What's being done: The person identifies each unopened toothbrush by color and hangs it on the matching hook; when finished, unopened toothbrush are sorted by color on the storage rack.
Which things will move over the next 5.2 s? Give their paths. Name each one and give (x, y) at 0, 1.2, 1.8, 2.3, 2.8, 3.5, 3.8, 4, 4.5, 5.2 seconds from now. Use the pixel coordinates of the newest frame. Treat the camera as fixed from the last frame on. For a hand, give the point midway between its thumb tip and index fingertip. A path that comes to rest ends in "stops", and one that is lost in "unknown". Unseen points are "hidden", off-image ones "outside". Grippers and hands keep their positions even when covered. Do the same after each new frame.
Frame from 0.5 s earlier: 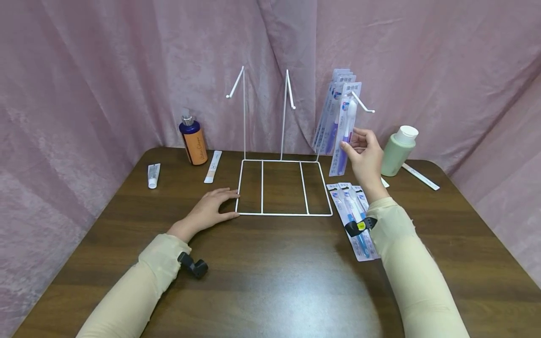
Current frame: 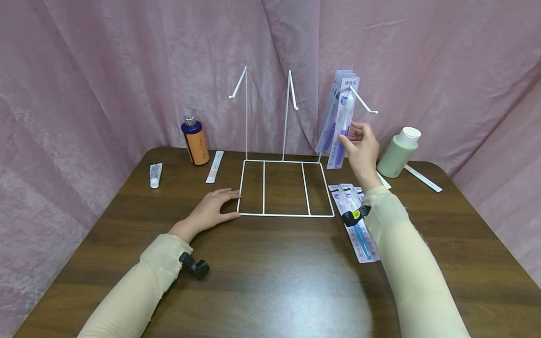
blue toothbrush in blister pack: (397, 222) (397, 222) (397, 222) (397, 222) (397, 222) (395, 220) (396, 219) (397, 220) (402, 206) (411, 170)
right hand: (342, 130) (361, 132) (385, 166) (399, 194) (398, 212) (393, 220) (394, 219) (396, 219) (400, 206) (410, 174)

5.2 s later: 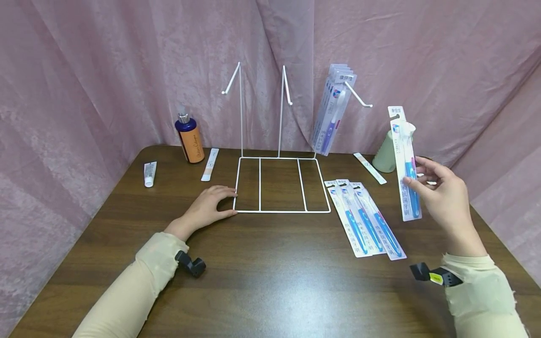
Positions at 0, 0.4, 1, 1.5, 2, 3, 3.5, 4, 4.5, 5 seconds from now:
blue toothbrush in blister pack: (405, 163) (399, 146) (340, 141) (311, 140) (298, 141) (288, 120) (286, 111) (283, 108) (278, 101) (278, 101)
right hand: (405, 169) (399, 157) (346, 155) (319, 154) (305, 154) (289, 132) (287, 122) (285, 117) (294, 121) (313, 139)

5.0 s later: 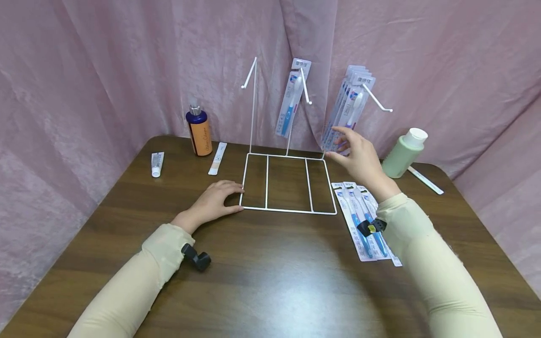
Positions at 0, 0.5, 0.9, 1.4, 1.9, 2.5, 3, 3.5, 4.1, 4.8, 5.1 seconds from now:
blue toothbrush in blister pack: (379, 221) (379, 221) (379, 221) (379, 221) (383, 223) (384, 225) (385, 224) (391, 216) (413, 182) (394, 150) hidden
right hand: (327, 141) (351, 166) (366, 185) (375, 201) (375, 212) (374, 213) (377, 211) (386, 204) (412, 173) (393, 144) unknown

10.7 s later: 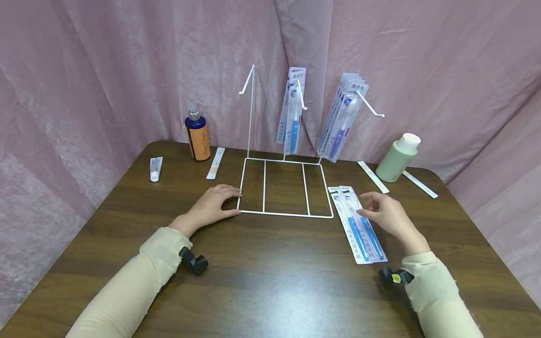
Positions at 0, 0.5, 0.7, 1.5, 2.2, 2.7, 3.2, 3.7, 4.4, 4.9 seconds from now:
blue toothbrush in blister pack: (363, 223) (364, 223) (363, 223) (366, 223) (367, 223) (367, 222) (378, 206) (388, 181) (381, 149) (337, 147)
right hand: (356, 204) (357, 211) (356, 212) (359, 214) (359, 213) (361, 211) (374, 195) (388, 172) (382, 146) (338, 143)

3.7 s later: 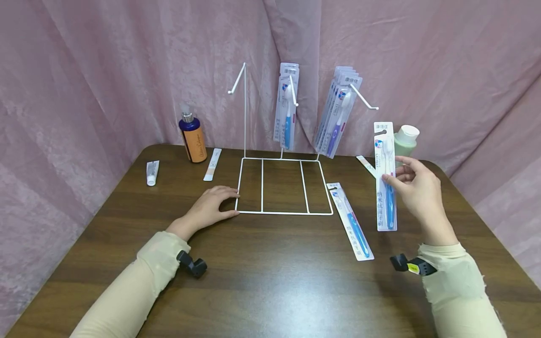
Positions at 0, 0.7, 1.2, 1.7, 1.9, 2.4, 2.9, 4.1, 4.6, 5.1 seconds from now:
blue toothbrush in blister pack: (385, 176) (375, 144) (330, 143) (311, 142) (303, 143) (296, 134) (290, 123) (284, 113) stops
right hand: (386, 166) (377, 141) (332, 140) (311, 139) (304, 139) (297, 131) (292, 120) (295, 122) (313, 143) (337, 177)

